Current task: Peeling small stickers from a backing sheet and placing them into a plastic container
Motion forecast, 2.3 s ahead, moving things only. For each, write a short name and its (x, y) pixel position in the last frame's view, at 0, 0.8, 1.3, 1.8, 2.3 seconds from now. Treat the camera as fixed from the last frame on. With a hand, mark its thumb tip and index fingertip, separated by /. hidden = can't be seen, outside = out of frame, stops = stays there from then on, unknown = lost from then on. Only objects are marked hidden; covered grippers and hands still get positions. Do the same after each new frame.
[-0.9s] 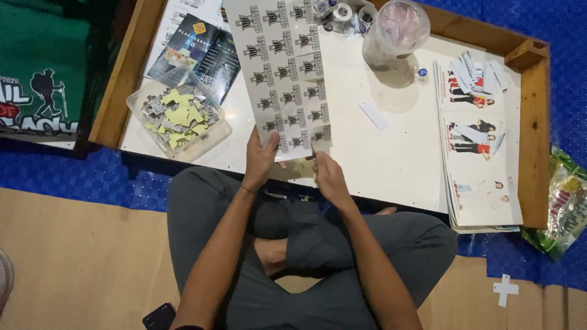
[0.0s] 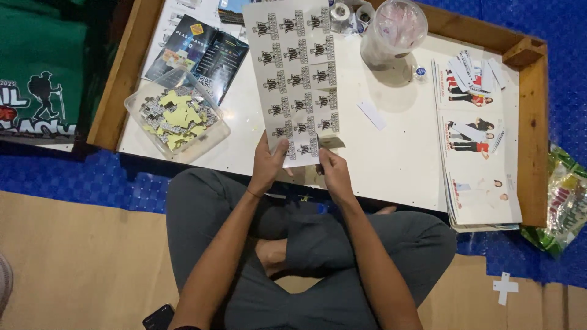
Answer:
white sticker sheet with black logos: (295, 81) (296, 81) (303, 85) (305, 87) (308, 90)
left hand: (287, 138)/(286, 129) (287, 138)/(285, 129) (291, 143)/(290, 133) (294, 143)/(293, 135) (299, 147)/(296, 137)
right hand: (322, 150)/(316, 164) (317, 148)/(313, 144) (322, 145)/(316, 141) (325, 146)/(319, 143) (329, 142)/(323, 148)

